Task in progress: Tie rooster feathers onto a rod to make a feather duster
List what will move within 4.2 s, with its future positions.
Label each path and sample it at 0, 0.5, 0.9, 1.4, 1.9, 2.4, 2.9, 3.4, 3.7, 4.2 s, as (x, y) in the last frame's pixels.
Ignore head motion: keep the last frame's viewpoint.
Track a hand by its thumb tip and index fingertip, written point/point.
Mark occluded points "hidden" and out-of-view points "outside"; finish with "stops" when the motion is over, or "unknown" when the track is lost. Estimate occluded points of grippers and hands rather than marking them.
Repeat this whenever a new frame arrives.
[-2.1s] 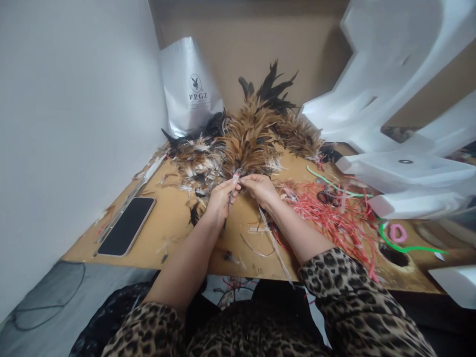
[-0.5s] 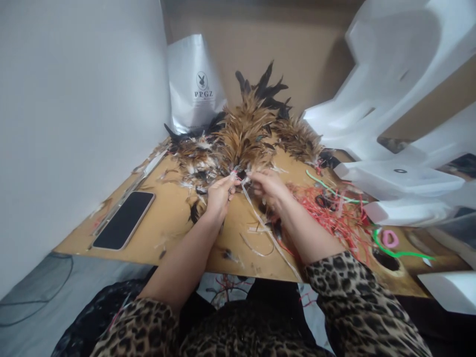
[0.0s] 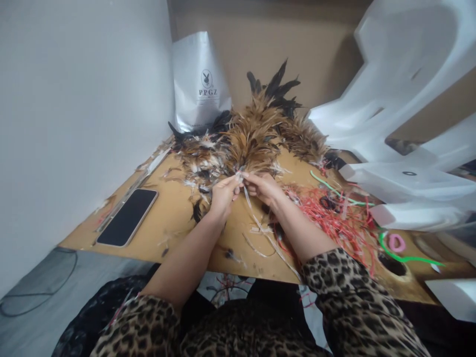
brown and black feather duster: (254, 131) (257, 128) (262, 128) (265, 129) (262, 123) (276, 126) (316, 185) (307, 143) (312, 92) (291, 124)
white binding string: (259, 224) (265, 225) (265, 225) (266, 226) (269, 224) (272, 233) (297, 215) (385, 218) (348, 220) (271, 231)
left hand: (242, 177)/(243, 176) (242, 177)/(242, 174) (243, 177)/(242, 176) (244, 176)/(246, 175) (241, 175)/(242, 178) (237, 179)/(242, 172) (242, 193)/(256, 183) (205, 206)/(205, 201) (240, 195)/(231, 191) (256, 193)/(248, 189)
right hand: (241, 176)/(248, 183) (240, 174)/(247, 185) (244, 179)/(247, 182) (242, 175)/(249, 179) (242, 180)/(240, 183) (242, 186)/(239, 193) (253, 167)/(252, 168) (317, 175)/(314, 181) (288, 199)/(281, 188) (251, 194)/(249, 196)

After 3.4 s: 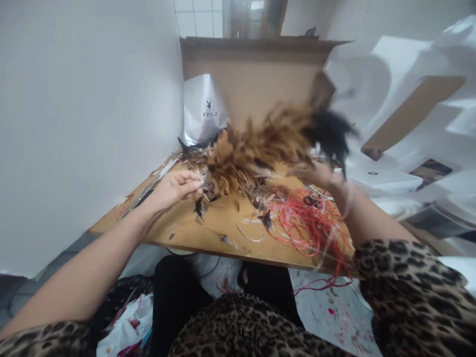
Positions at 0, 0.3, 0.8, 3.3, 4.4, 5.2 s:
brown and black feather duster: (268, 144) (266, 115) (264, 134) (227, 146) (225, 145) (226, 142)
white binding string: (344, 203) (312, 203) (257, 217) (248, 221) stops
small tuft of brown feathers: hidden hidden hidden (271, 163) (231, 170) (231, 169)
left hand: (205, 184)/(205, 184) (228, 177)/(223, 178) (242, 182)/(237, 181) (228, 186)/(226, 185) (226, 183)/(226, 182) (224, 181)/(227, 184)
right hand: (289, 171)/(290, 178) (265, 186)/(261, 180) (239, 184)/(238, 187) (273, 166)/(277, 165) (220, 179)/(230, 185) (224, 177)/(232, 184)

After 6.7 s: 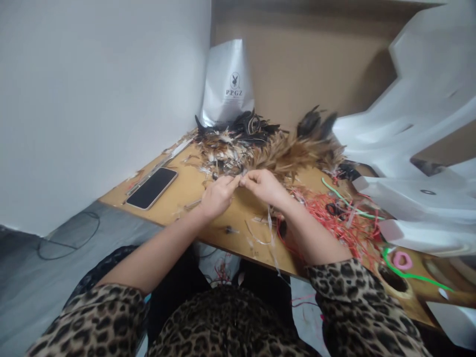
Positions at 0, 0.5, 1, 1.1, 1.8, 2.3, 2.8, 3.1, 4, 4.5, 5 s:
brown and black feather duster: (286, 152) (274, 190) (260, 86) (263, 94) (271, 122) (287, 130) (277, 117) (264, 126) (242, 121) (246, 119) (251, 116)
white binding string: (269, 220) (272, 202) (284, 196) (290, 197) (252, 221) (259, 223) (269, 222) (272, 220) (261, 217) stops
small tuft of brown feathers: hidden hidden hidden hidden hidden hidden hidden hidden hidden (273, 162) (252, 161)
left hand: (232, 187)/(241, 178) (220, 187)/(237, 183) (197, 170)/(199, 175) (213, 168)/(214, 172) (237, 175)/(236, 172) (242, 183)/(247, 170) (257, 180)/(256, 187) (252, 179)/(249, 185) (239, 170)/(236, 172) (242, 170)/(241, 172) (242, 169)/(242, 170)
right hand: (243, 180)/(245, 188) (243, 166)/(247, 165) (279, 192)/(281, 189) (265, 188)/(264, 182) (237, 179)/(238, 183) (244, 175)/(249, 183) (256, 182)/(265, 191) (249, 181)/(252, 185) unknown

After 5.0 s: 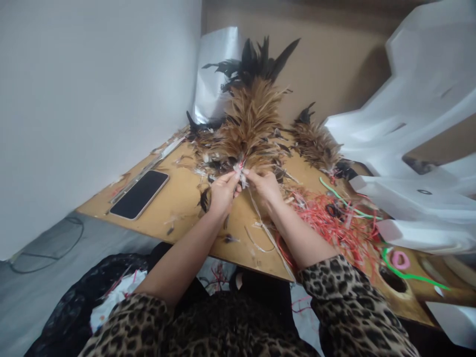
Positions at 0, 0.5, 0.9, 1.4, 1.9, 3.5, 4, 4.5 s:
brown and black feather duster: (253, 114) (256, 116) (267, 119) (261, 115) (274, 115) (284, 146) (291, 105) (273, 109)
white binding string: (262, 224) (262, 224) (262, 224) (262, 224) (269, 230) (356, 217) (269, 217) (266, 225)
left hand: (243, 174)/(242, 173) (242, 175)/(242, 175) (244, 174)/(248, 181) (244, 176)/(244, 175) (241, 178)/(240, 173) (186, 180)/(182, 173) (252, 181)/(244, 181) (247, 179)/(240, 177)
right hand: (243, 169)/(248, 177) (244, 177)/(250, 180) (243, 175)/(248, 178) (248, 168)/(253, 177) (241, 185)/(237, 191) (295, 167)/(292, 173) (245, 185)/(246, 186) (248, 184)/(245, 186)

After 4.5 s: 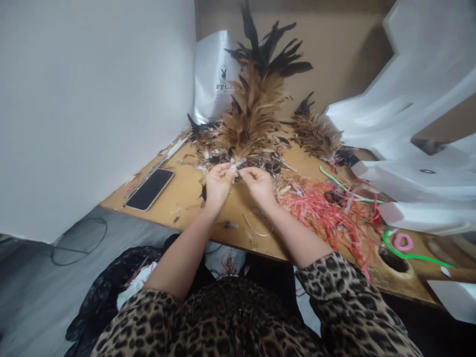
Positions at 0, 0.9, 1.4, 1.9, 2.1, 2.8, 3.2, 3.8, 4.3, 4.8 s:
brown and black feather duster: (255, 102) (248, 107) (272, 105) (250, 108) (246, 105) (240, 114) (236, 116) (274, 115) (292, 123) (255, 114)
white binding string: (260, 210) (260, 212) (264, 214) (262, 215) (268, 217) (257, 212) stops
small tuft of brown and white feathers: hidden hidden hidden hidden hidden hidden (326, 160) (274, 171) (267, 169) hidden
left hand: (238, 168)/(233, 167) (236, 174)/(234, 171) (244, 176)/(242, 170) (240, 178)/(239, 175) (238, 174)/(238, 175) (236, 170)/(235, 171) (235, 169)/(235, 171) (256, 171)/(255, 171) (270, 177)/(271, 181) (246, 171)/(246, 174)
right hand: (239, 172)/(238, 175) (236, 173)/(239, 174) (243, 170)/(246, 174) (240, 174)/(243, 176) (239, 178)/(243, 180) (299, 183)/(306, 188) (322, 152)/(327, 154) (278, 155)/(285, 161) (274, 165)/(276, 167) (290, 164)/(291, 154)

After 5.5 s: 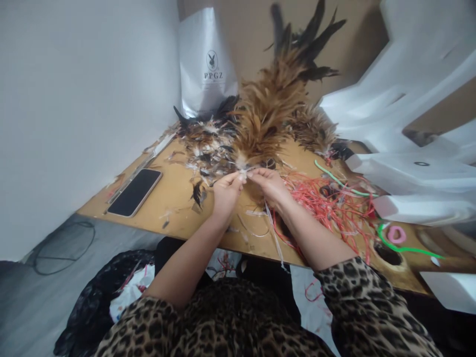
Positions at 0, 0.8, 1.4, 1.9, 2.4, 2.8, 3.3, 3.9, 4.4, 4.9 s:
brown and black feather duster: (273, 102) (283, 145) (257, 173) (244, 60) (272, 97) (272, 115) (282, 95) (244, 107) (225, 88) (230, 90)
white binding string: (271, 220) (275, 215) (278, 188) (268, 189) (258, 211) (257, 215) (260, 214) (259, 211) (258, 187) (253, 191)
left hand: (244, 175)/(246, 177) (229, 181)/(235, 174) (187, 183)/(200, 178) (176, 172)/(177, 173) (224, 167)/(224, 165) (225, 172)/(229, 166) (236, 174)/(239, 163) (236, 176)/(236, 169) (225, 160)/(222, 154) (225, 159)/(222, 156)
right hand: (246, 173)/(249, 179) (242, 171)/(241, 175) (241, 149)/(247, 151) (259, 171)/(257, 168) (227, 167)/(229, 170) (231, 173)/(231, 179) (237, 164)/(244, 175) (234, 170)/(237, 174) (269, 165)/(270, 167) (272, 148)/(276, 146)

